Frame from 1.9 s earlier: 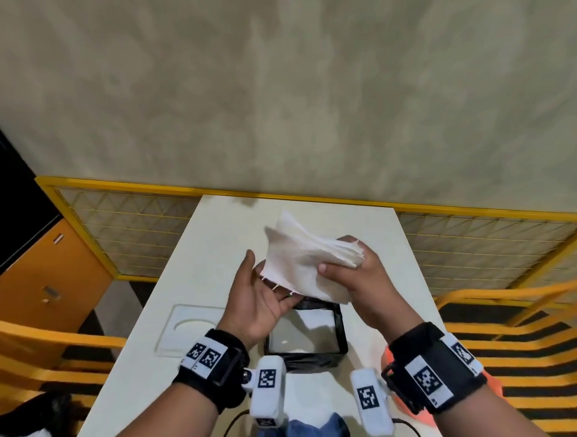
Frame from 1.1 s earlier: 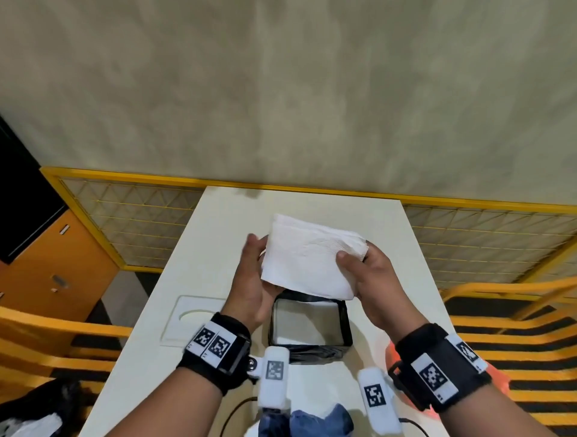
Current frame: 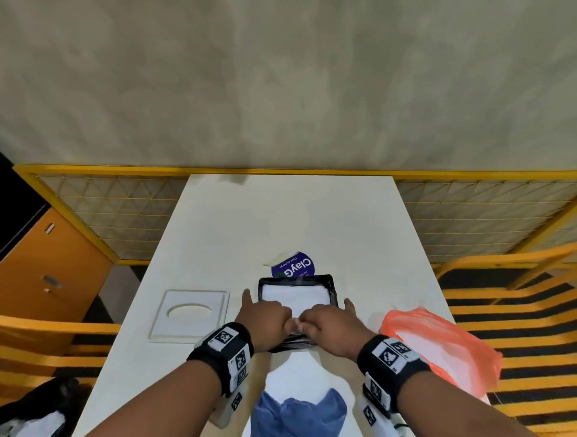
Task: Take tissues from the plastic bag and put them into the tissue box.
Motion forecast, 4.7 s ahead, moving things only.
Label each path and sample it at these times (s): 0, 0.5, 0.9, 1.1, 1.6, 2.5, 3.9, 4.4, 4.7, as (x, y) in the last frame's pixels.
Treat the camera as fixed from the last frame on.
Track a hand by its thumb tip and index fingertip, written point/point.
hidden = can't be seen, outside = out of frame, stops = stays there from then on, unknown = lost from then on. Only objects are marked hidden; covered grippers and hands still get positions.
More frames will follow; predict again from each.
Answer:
stack of white tissues: (296, 299) (304, 311) stops
stack of white tissues: (437, 359) (437, 359) (451, 374) (460, 381) (503, 372) (570, 320) (345, 237) (318, 245) (314, 242)
orange plastic bag: (442, 350) (431, 352) (448, 380) (453, 390) (470, 389) (466, 396) (415, 403) stops
left hand: (292, 317)/(277, 328) (375, 332)/(372, 333) (406, 361)/(409, 355) (408, 373)/(398, 360) (407, 362)/(408, 351) (403, 366)/(404, 339) (293, 230)/(310, 229) (258, 220)/(286, 225) (264, 223)/(294, 228)
right hand: (303, 322)/(305, 328) (430, 352)/(418, 331) (425, 392)/(424, 355) (429, 396)/(427, 368) (459, 376)/(450, 368) (517, 321)/(509, 300) (351, 230)/(348, 202) (333, 239)/(333, 208) (325, 242)/(325, 211)

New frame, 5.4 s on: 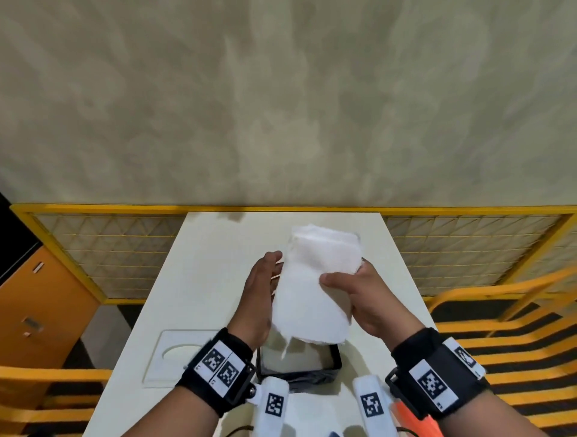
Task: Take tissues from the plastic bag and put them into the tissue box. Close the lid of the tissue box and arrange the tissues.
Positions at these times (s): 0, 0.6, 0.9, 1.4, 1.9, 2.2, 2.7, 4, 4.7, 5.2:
stack of white tissues: (316, 284) (314, 307) (302, 270) (299, 333) (300, 344) (296, 343) (296, 345) (290, 317) stops
white slotted tissue box lid: (180, 357) (180, 357) (180, 357) (180, 357) (180, 357) (180, 357) (180, 357) (177, 362) (233, 321) (296, 306)
black tissue box: (300, 365) (300, 365) (300, 365) (300, 365) (300, 365) (300, 365) (296, 351) (284, 333) stops
left hand: (272, 249)/(287, 252) (305, 284)/(307, 266) (282, 263)/(286, 250) (276, 332)/(269, 315) (275, 341)/(278, 310) (270, 358)/(276, 352) (277, 363)/(272, 345) (192, 399)/(200, 370) (243, 365)/(254, 321) (262, 307)/(259, 300)
right hand: (320, 277)/(319, 256) (316, 296)/(304, 273) (324, 292)/(314, 272) (326, 327)/(324, 315) (324, 338)/(324, 304) (317, 361)/(319, 369) (324, 346)/(320, 329) (337, 339)/(338, 332) (290, 333)/(288, 329) (327, 312)/(317, 306)

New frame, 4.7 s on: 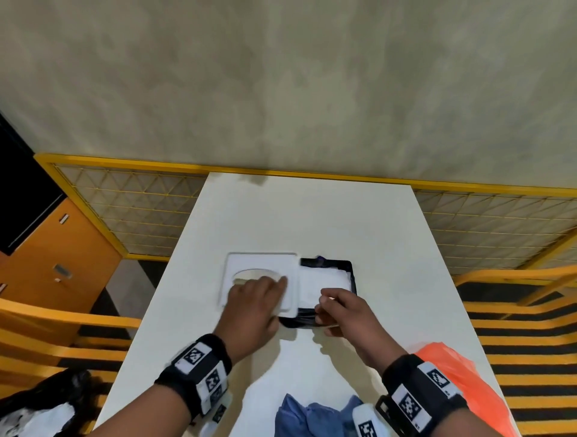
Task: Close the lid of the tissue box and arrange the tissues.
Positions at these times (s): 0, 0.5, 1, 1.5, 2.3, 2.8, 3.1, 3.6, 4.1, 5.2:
stack of white tissues: (318, 283) (318, 283) (318, 283) (318, 283) (318, 283) (301, 284) (301, 284) (305, 282) (308, 271) (312, 271)
white slotted tissue box lid: (260, 283) (330, 269) (323, 277) (322, 281) (318, 281) (310, 281) (310, 281) (314, 281) (320, 285) (320, 283)
left hand: (271, 326)/(283, 284) (291, 271)/(287, 264) (285, 279)/(282, 279) (301, 292)/(285, 283) (308, 308)/(279, 272) (307, 308)/(280, 273) (309, 308)/(280, 273) (308, 308)/(280, 272) (309, 308)/(282, 270) (291, 262)/(279, 249)
right hand: (321, 299)/(318, 295) (358, 282)/(348, 275) (353, 286)/(343, 278) (355, 293)/(347, 291) (330, 290)/(331, 283) (314, 284)/(320, 289) (314, 284)/(314, 281) (319, 281)/(321, 284) (320, 254)/(321, 258) (335, 279)/(337, 269)

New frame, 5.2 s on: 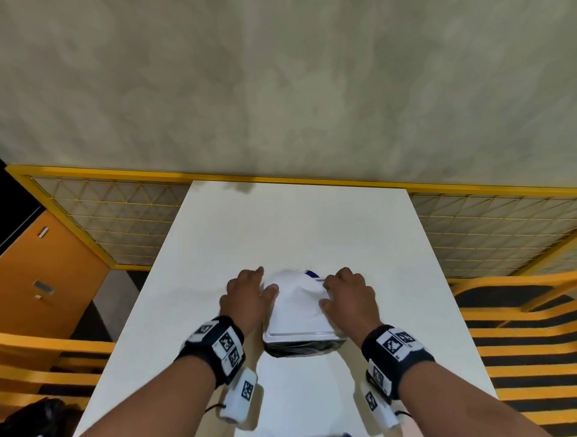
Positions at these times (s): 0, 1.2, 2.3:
stack of white tissues: (298, 293) (303, 295) (306, 266)
white slotted tissue box lid: (302, 314) (306, 307) (306, 273)
black tissue box: (304, 343) (307, 340) (307, 303)
left hand: (273, 284)/(262, 268) (290, 294)/(278, 287) (285, 285)/(277, 284)
right hand: (323, 301)/(326, 288) (317, 290)/(332, 292) (334, 284)/(339, 279)

